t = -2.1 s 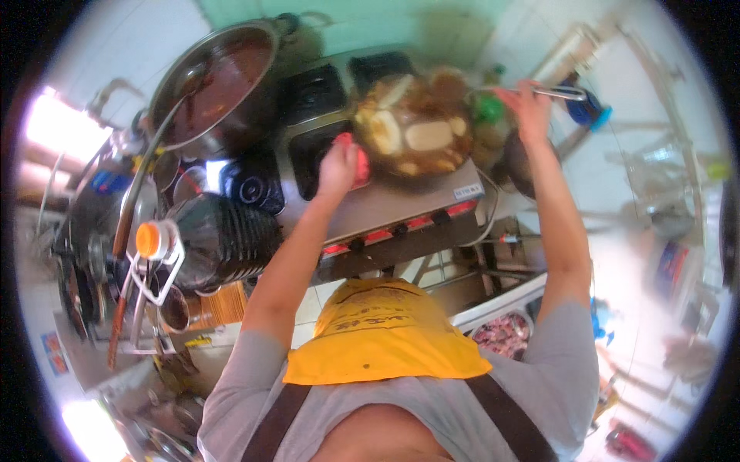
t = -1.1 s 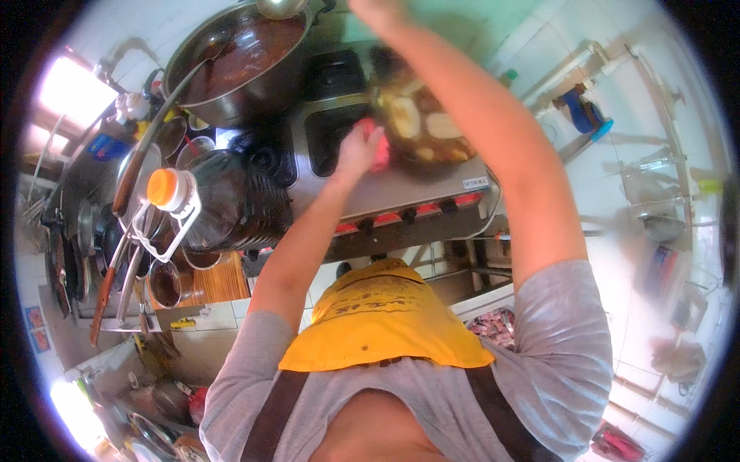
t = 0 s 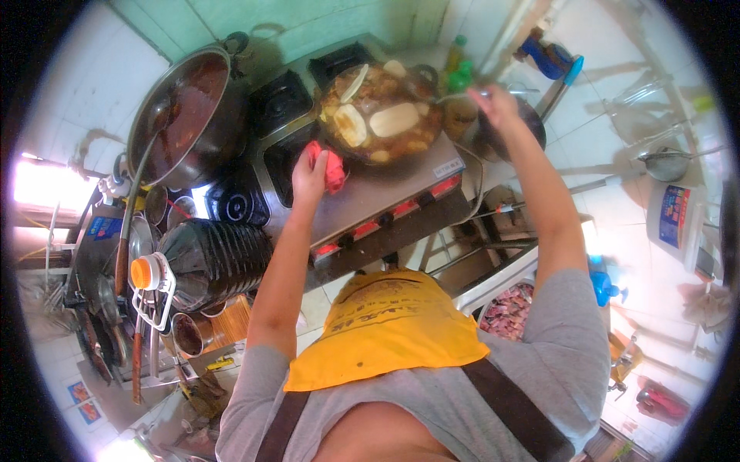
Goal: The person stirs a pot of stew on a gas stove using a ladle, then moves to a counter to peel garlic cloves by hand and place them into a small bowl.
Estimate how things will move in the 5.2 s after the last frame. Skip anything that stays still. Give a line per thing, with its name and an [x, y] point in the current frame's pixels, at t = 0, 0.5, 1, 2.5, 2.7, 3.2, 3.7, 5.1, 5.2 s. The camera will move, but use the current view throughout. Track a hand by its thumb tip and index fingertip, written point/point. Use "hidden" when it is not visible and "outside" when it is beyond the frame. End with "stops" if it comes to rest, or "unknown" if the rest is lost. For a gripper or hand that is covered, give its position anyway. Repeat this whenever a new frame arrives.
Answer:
steel ladle: [460, 95] [455, 97] [455, 88] [177, 77] [353, 0] [460, 93] [457, 96] [347, 3] [283, 2]
red cloth: [330, 169] [331, 169] [329, 180] [309, 291] [311, 284] [317, 272] [318, 276] [310, 292] [306, 297]
left hand: [324, 152]/[320, 153] [324, 153]/[323, 152] [324, 167]/[322, 165] [302, 289]/[302, 282] [305, 281]/[306, 277] [309, 267]/[310, 261] [312, 269]/[313, 264] [303, 289]/[303, 283] [298, 296]/[298, 289]
right hand: [489, 87]/[486, 88] [485, 89]/[483, 90] [486, 81]/[484, 83] [196, 70]/[187, 64] outside [491, 84]/[488, 87] [484, 88]/[480, 91] outside outside

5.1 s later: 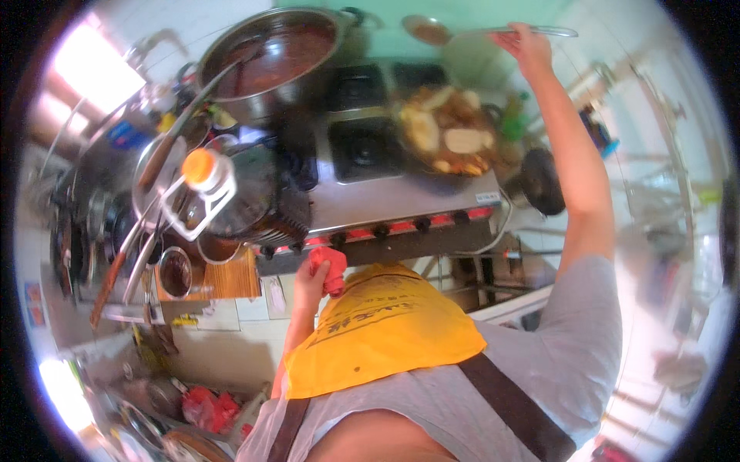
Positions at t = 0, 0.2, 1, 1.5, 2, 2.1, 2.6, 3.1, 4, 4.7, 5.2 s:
steel ladle: [468, 31] [420, 4] [430, 24] [517, 136] [506, 140] [506, 139] [514, 132] [482, 55] hidden [464, 67] [458, 70]
red cloth: [331, 269] [324, 273] [318, 281] [334, 272] [337, 276] [337, 276] [338, 278] [331, 279] [312, 296] [324, 293] [330, 290]
left hand: [327, 264]/[326, 259] [318, 269]/[318, 262] [314, 274]/[316, 271] [332, 266]/[333, 264] [334, 270]/[335, 266] [335, 269]/[335, 266] [335, 271]/[333, 269] [328, 276]/[327, 271] [309, 289]/[314, 288] [320, 286]/[319, 283] [328, 285]/[326, 281]
right hand: [514, 24]/[509, 28] outside [470, 26]/[479, 30] [543, 136]/[539, 138] [534, 141]/[529, 143] [533, 141]/[529, 143] [543, 131]/[540, 133] [524, 44]/[517, 44] outside [483, 65]/[477, 63] [477, 71]/[471, 71]

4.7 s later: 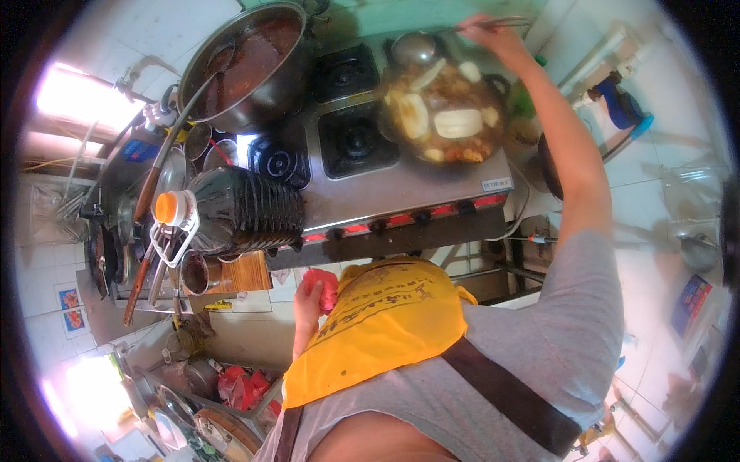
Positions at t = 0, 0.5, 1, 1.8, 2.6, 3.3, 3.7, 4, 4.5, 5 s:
steel ladle: [449, 35] [442, 40] [443, 34] [438, 42] [436, 43] [433, 44] [445, 42] [440, 46] stops
right hand: [470, 30]/[464, 28] [464, 38]/[459, 38] [464, 30]/[458, 28] [459, 37]/[454, 37] [461, 34]/[455, 33] [458, 42]/[452, 42] [467, 46]/[459, 44] [463, 47]/[457, 46] [460, 35]/[455, 35] [459, 36]/[453, 35]

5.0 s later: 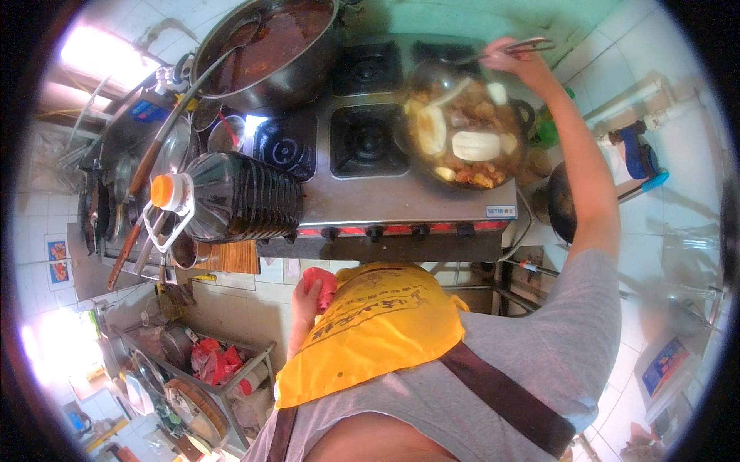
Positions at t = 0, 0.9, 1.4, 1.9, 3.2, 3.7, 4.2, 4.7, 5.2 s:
steel ladle: [468, 60] [474, 60] [470, 60] [474, 62] [476, 69] [476, 67] [481, 72] [485, 72] [497, 69]
red cloth: [323, 285] [324, 285] [324, 287] [324, 288] [321, 282] [317, 214] [355, 196] stops
left hand: [319, 281]/[319, 277] [320, 281]/[320, 276] [319, 283]/[319, 279] [320, 283]/[319, 279] [317, 277]/[316, 271] [321, 209]/[315, 202] [391, 143]/[378, 134] [429, 87]/[421, 84] [438, 58]/[429, 54]
right hand: [494, 56]/[488, 53] [498, 53]/[491, 52] [497, 52]/[492, 51] [503, 48]/[498, 48] [505, 56]/[501, 55] [500, 58]/[495, 56] [503, 63]/[499, 62] [509, 64]/[505, 62] [535, 61]/[531, 58]

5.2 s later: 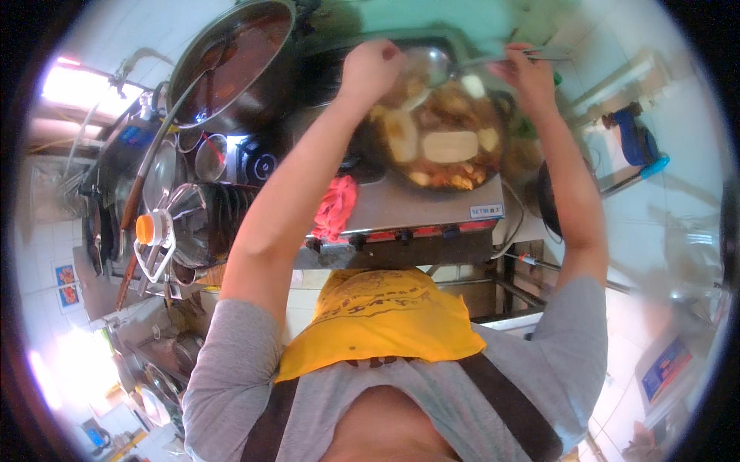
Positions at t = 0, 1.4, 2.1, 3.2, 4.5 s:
steel ladle: [472, 61] [344, 22] [560, 138] [533, 139] [490, 25]
left hand: [404, 58]/[395, 54] [292, 292]/[296, 290] [311, 275]/[317, 274] [312, 278]/[317, 277] [310, 281]/[314, 280]
right hand: [513, 49]/[508, 46] outside [593, 145]/[591, 144] [565, 142]/[558, 147] [544, 12]/[542, 15]

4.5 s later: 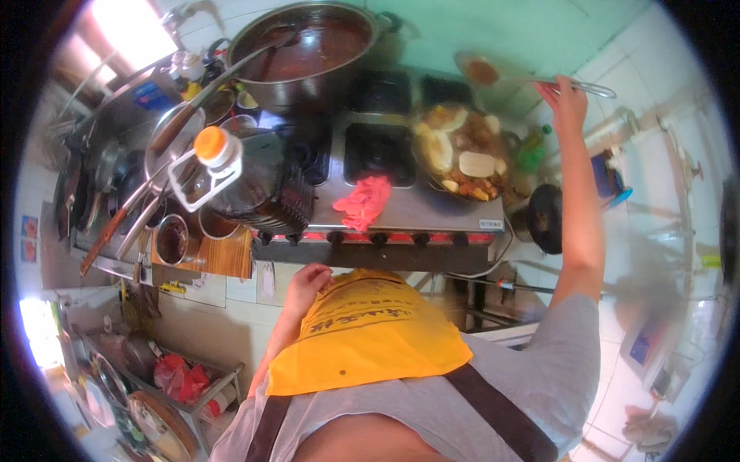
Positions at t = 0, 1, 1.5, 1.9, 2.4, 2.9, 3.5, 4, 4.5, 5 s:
steel ladle: [520, 79] [421, 34] [531, 167] [524, 165] [529, 161] [521, 95] [324, 30] [429, 59] [516, 105] [476, 119]
left hand: [326, 273]/[329, 273] [309, 280]/[314, 279] [326, 271]/[330, 271] [328, 275]/[330, 276] [326, 276]/[329, 276] [320, 280]/[324, 280] [297, 297]/[301, 296] [305, 285]/[309, 284] [316, 285]/[320, 286] [321, 285]/[324, 286]
right hand: [558, 76]/[555, 77] [505, 25]/[507, 26] [563, 173]/[558, 177] [552, 169]/[547, 170] [559, 164]/[556, 166] [559, 94]/[553, 96] outside outside [557, 118]/[549, 114] [509, 127]/[503, 125]

